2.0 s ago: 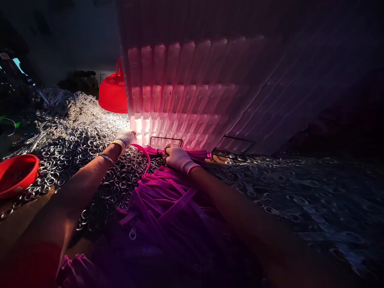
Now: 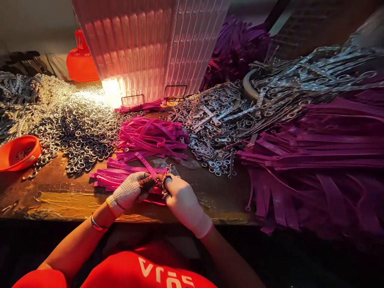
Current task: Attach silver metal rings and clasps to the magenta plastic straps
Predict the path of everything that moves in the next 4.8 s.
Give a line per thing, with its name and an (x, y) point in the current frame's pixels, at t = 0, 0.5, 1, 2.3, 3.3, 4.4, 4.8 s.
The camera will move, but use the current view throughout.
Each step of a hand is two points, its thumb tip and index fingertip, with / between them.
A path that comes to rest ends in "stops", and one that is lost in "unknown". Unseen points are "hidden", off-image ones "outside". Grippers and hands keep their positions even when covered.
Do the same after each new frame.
left hand: (156, 176)/(151, 186) (157, 184)/(157, 188) (151, 188)/(153, 189) (144, 160)/(149, 162) (146, 184)/(148, 179) (154, 192)/(160, 179) (166, 171)/(168, 168)
right hand: (168, 190)/(158, 187) (167, 186)/(160, 186) (167, 190)/(162, 185) (191, 161)/(192, 160) (205, 155)/(199, 151) (168, 198)/(166, 200) (167, 183)/(170, 190)

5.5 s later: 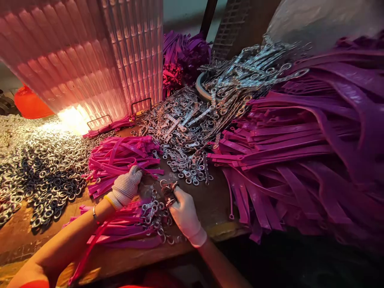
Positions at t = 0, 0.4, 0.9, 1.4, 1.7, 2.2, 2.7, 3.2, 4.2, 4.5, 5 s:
magenta plastic strap: hidden hidden (132, 172) (108, 208) (109, 205) (111, 205) (111, 219) hidden hidden hidden hidden
silver metal clasp: hidden hidden hidden hidden hidden hidden hidden (126, 210) (131, 224) (132, 214) hidden
right hand: (166, 195)/(160, 194) (164, 197)/(154, 190) (156, 211)/(143, 198) (134, 227)/(133, 229) (138, 226)/(134, 222) (138, 233)/(137, 225) (164, 194)/(164, 191) (172, 181)/(165, 175) (143, 241)/(130, 230) (133, 226)/(137, 235) (142, 219)/(136, 220)

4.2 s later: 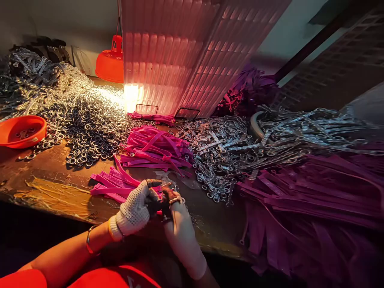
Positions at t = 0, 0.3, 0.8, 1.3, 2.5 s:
magenta plastic strap: hidden hidden hidden (181, 140) (127, 179)
left hand: (163, 203)/(161, 186) (165, 188)/(162, 182) (174, 128)/(169, 127) (184, 136)/(182, 140) (155, 214)/(149, 214)
right hand: (168, 212)/(159, 198) (163, 197)/(163, 205) (163, 198)/(157, 196) (182, 190)/(172, 182) (167, 213)/(166, 213)

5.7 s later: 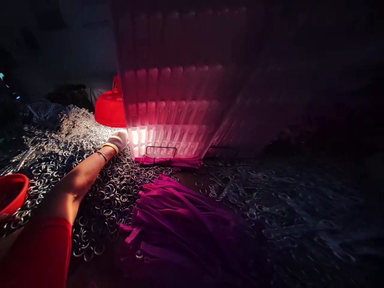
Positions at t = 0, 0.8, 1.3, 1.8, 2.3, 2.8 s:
handful of silver metal rings: hidden hidden hidden (61, 198) outside outside

